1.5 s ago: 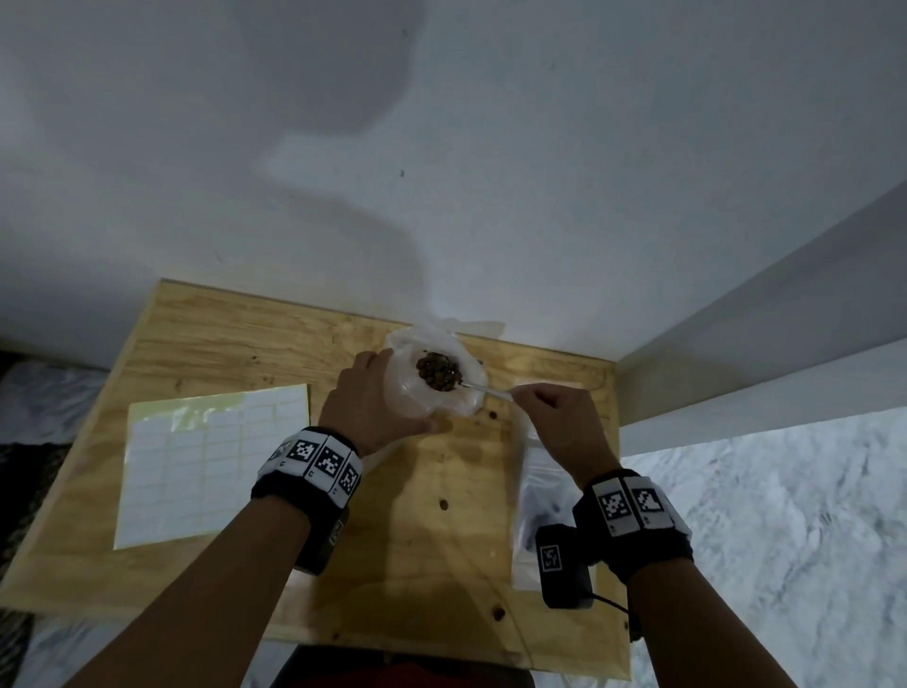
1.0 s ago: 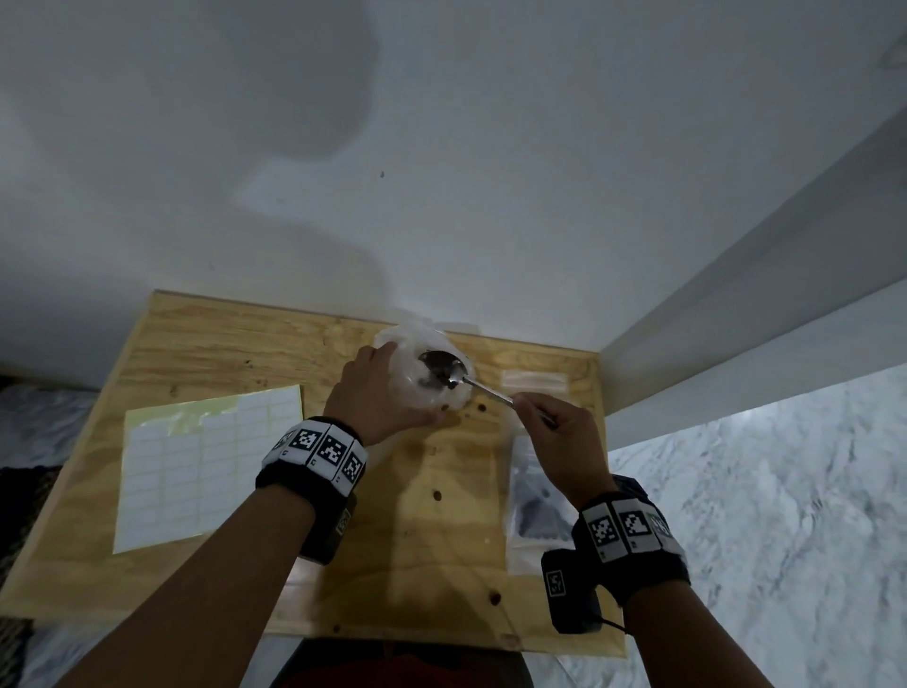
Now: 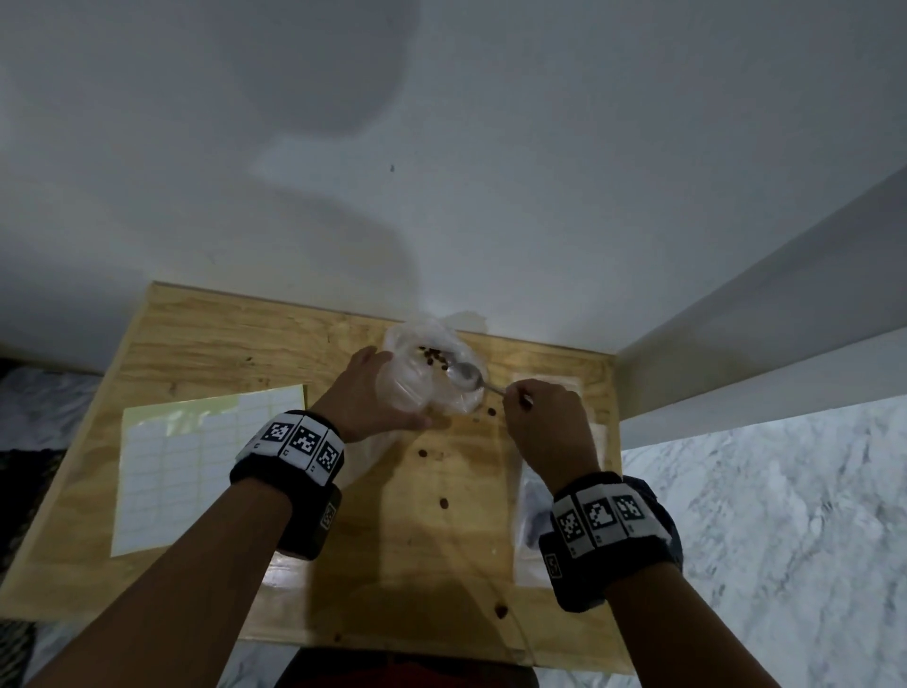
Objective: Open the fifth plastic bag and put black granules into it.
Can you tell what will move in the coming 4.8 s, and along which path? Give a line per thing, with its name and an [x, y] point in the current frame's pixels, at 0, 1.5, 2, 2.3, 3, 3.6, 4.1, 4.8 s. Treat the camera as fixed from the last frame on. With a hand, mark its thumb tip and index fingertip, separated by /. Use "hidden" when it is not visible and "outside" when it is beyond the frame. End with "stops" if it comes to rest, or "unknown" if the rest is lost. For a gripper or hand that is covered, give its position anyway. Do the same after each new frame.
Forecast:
metal spoon: [486, 384] [450, 350] [474, 358] [466, 363] [452, 358] [455, 363] [472, 368] [478, 364]
left hand: [427, 422]/[394, 356] [434, 418]/[389, 356] [437, 425]/[393, 365] [438, 432]/[399, 370] [431, 426]/[403, 366] [433, 430]/[400, 368] [441, 432]/[407, 372] [443, 432]/[401, 370]
right hand: [514, 388]/[511, 415] [482, 334]/[492, 357] [496, 352]/[508, 368] [492, 362]/[492, 372] [467, 356]/[463, 361] [476, 363]/[469, 367] [499, 366]/[494, 368] [511, 363]/[506, 365]

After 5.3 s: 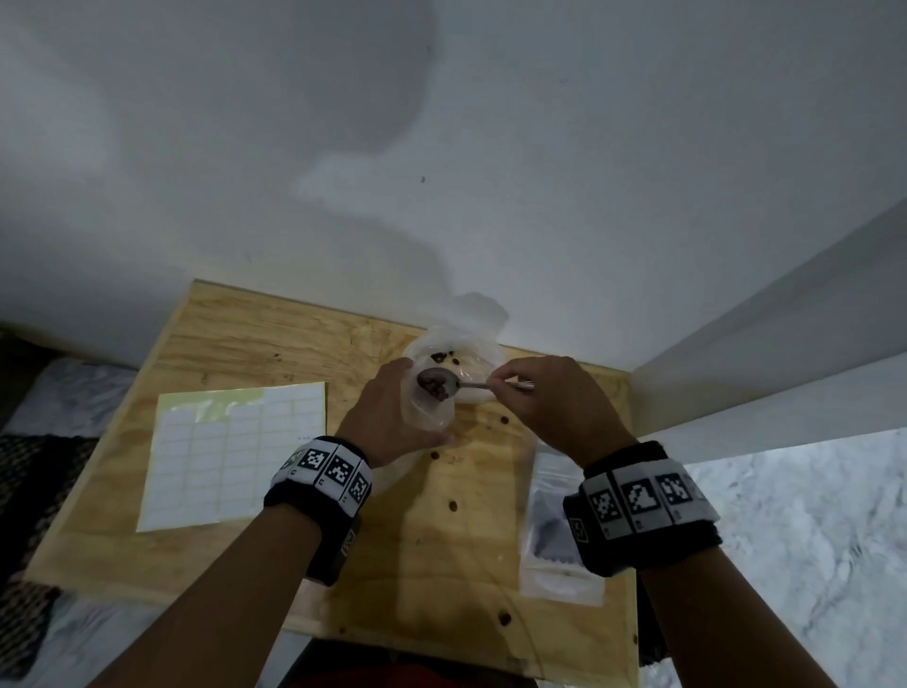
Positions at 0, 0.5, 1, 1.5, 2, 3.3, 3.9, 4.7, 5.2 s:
metal spoon: [473, 384] [504, 376] [493, 356] [482, 362] [487, 365] [466, 360] [458, 364] [455, 359] [451, 362]
small clear zip bag: [421, 416] [423, 408] [430, 399] [429, 397] [432, 398] [430, 396] [433, 399] [428, 401] [425, 400]
left hand: [452, 436]/[412, 363] [454, 430]/[412, 358] [459, 426]/[421, 363] [454, 422]/[417, 353] [462, 426]/[426, 360] [454, 421]/[434, 357] [454, 425]/[438, 364] stops
right hand: [491, 379]/[488, 386] [529, 376]/[521, 390] [516, 360]/[518, 382] [501, 364]/[495, 382] [506, 369]/[496, 383] [488, 354]/[484, 369] [468, 358]/[462, 365] [471, 354]/[463, 360] [465, 355]/[468, 377]

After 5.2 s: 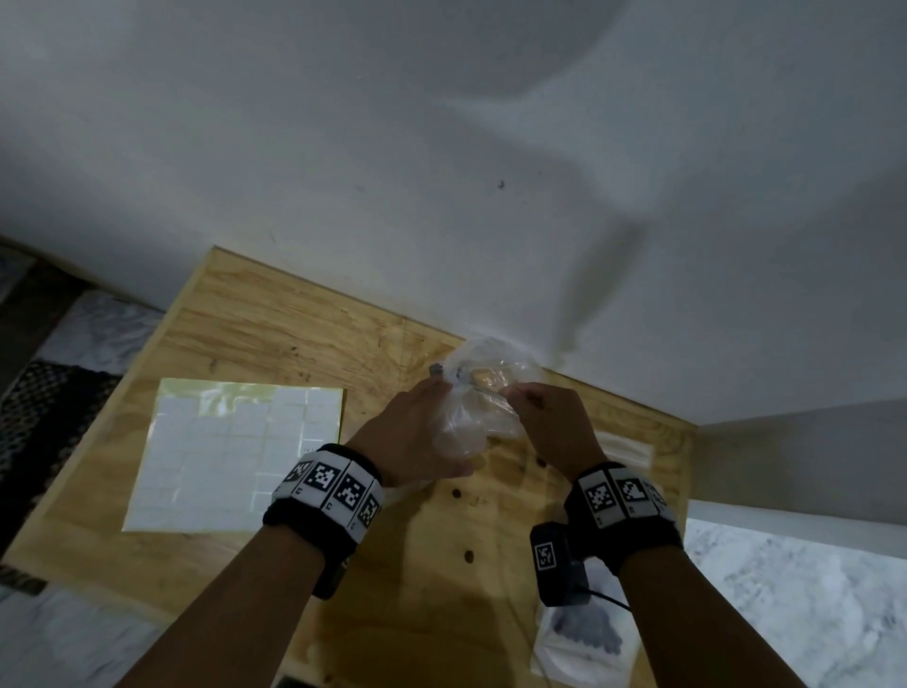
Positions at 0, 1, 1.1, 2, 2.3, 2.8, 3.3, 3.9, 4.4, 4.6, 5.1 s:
metal spoon: [490, 392] [495, 396] [492, 395] [527, 429] [527, 442] [507, 452] [554, 461] [538, 451] [521, 427] [512, 419] [495, 407]
small clear zip bag: [455, 436] [455, 440] [452, 441] [443, 446] [444, 460] [447, 462] [454, 454] [467, 453] [460, 452] [456, 448] [446, 442]
left hand: [480, 472]/[468, 390] [484, 477]/[455, 383] [483, 476]/[454, 385] [487, 488]/[446, 402] [483, 514]/[437, 399] [486, 521]/[441, 429] [483, 500]/[455, 392] [493, 498]/[471, 408] [480, 492]/[461, 399] [475, 486]/[454, 392] [464, 479]/[448, 387]
right hand: [509, 387]/[508, 413] [513, 397]/[505, 413] [508, 396]/[500, 410] [560, 432]/[548, 436] [569, 442]/[558, 452] [532, 457]/[526, 446] [580, 467]/[566, 488] [557, 448]/[549, 470] [542, 441]/[525, 438] [532, 423]/[516, 418] [521, 411]/[506, 405]

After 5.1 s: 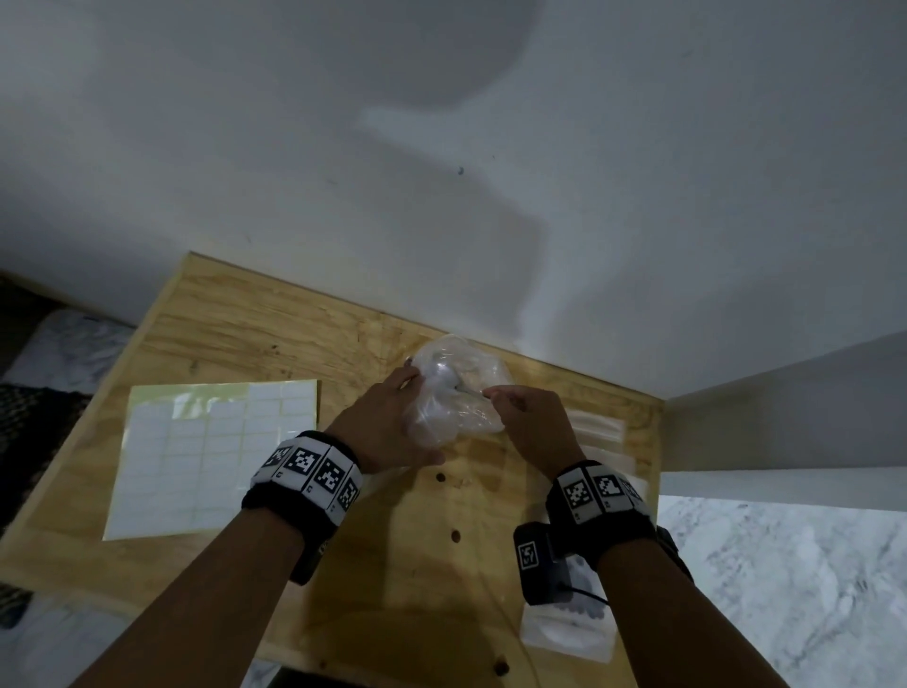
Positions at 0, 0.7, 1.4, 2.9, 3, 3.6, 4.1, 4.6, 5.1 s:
metal spoon: [473, 392] [461, 390] [455, 386] [471, 389] [475, 392] [495, 403] [487, 429] [524, 400] [521, 395]
small clear zip bag: [428, 427] [431, 430] [424, 428] [413, 418] [414, 418] [421, 420] [427, 436] [394, 436] [376, 436]
left hand: [447, 460]/[427, 375] [450, 464]/[431, 388] [457, 455]/[432, 396] [441, 436]/[427, 375] [443, 438]/[426, 378] [454, 443]/[423, 378] [462, 460]/[412, 368] [438, 467]/[381, 366] [422, 460]/[359, 363]
right hand: [498, 393]/[484, 389] [478, 388]/[467, 386] [470, 381]/[461, 382] [499, 391]/[484, 388] [502, 394]/[487, 391] [527, 400]/[512, 402] [518, 426]/[508, 428] [552, 406]/[544, 403] [546, 416]/[534, 406]

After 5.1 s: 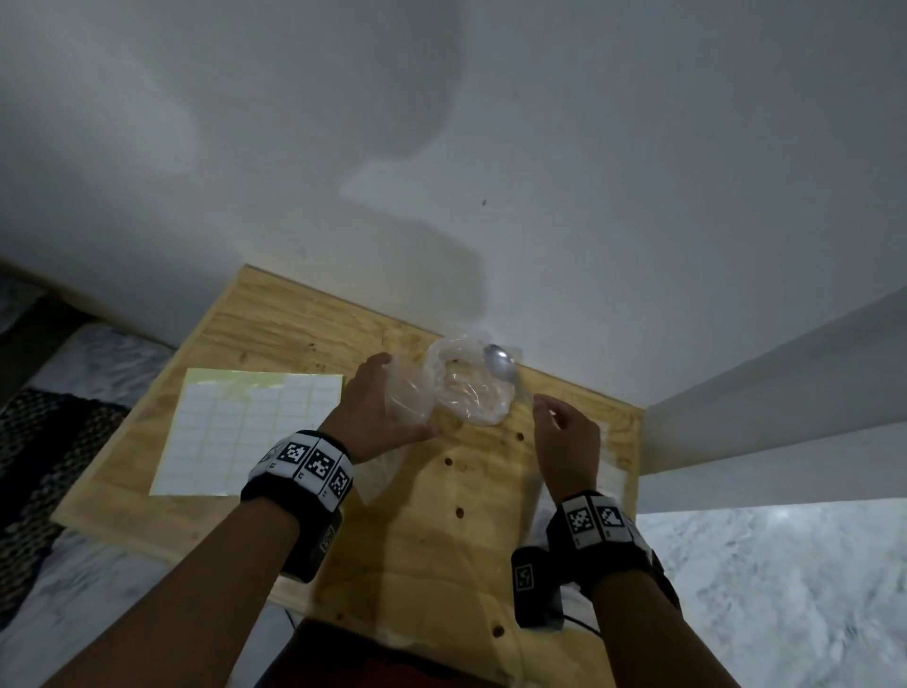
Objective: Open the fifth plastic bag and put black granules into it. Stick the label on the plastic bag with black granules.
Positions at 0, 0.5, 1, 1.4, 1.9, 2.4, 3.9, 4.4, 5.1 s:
metal spoon: [520, 386] [526, 414] [506, 428] stops
small clear zip bag: [401, 410] [406, 423] [416, 420] [443, 394] [456, 424] [501, 480] [558, 596] [565, 599] [566, 582]
left hand: [439, 428]/[389, 353] [444, 443]/[395, 365] [451, 447]/[408, 364] [482, 412]/[420, 324] [451, 329]/[435, 365] [517, 418]/[516, 439] [542, 535]/[534, 536] [542, 530]/[532, 501] [303, 506]/[271, 465]
right hand: [540, 403]/[531, 396] [527, 436]/[524, 424] [505, 414]/[506, 428] [482, 386]/[474, 395] [534, 360]/[521, 386] [556, 428]/[551, 447] [594, 541]/[599, 550] [620, 553]/[626, 536] [418, 577]/[411, 574]

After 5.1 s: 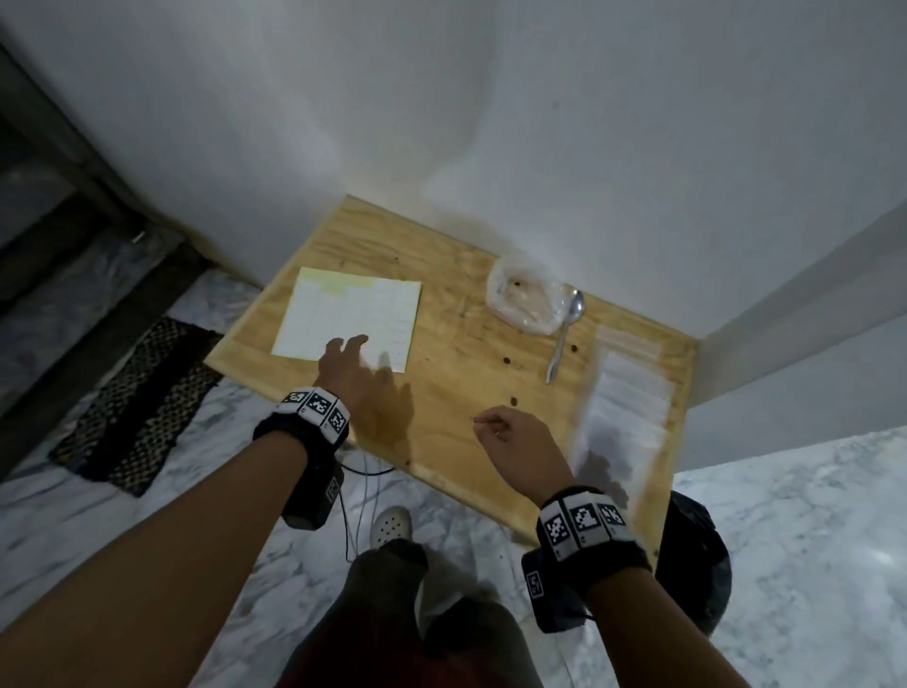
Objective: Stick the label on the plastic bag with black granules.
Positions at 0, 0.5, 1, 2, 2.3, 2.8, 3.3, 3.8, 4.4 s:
sheet of white labels: [349, 318] [377, 324] [391, 330] stops
left hand: [387, 369]/[364, 338] [385, 376]/[380, 353] [403, 379]/[397, 353] [406, 381]/[397, 353] [405, 381]/[398, 352] stops
right hand: [477, 421]/[471, 423] [435, 387]/[435, 383] [424, 393]/[434, 388] [425, 389]/[435, 389] [424, 389]/[430, 389] [411, 375]/[425, 380] stops

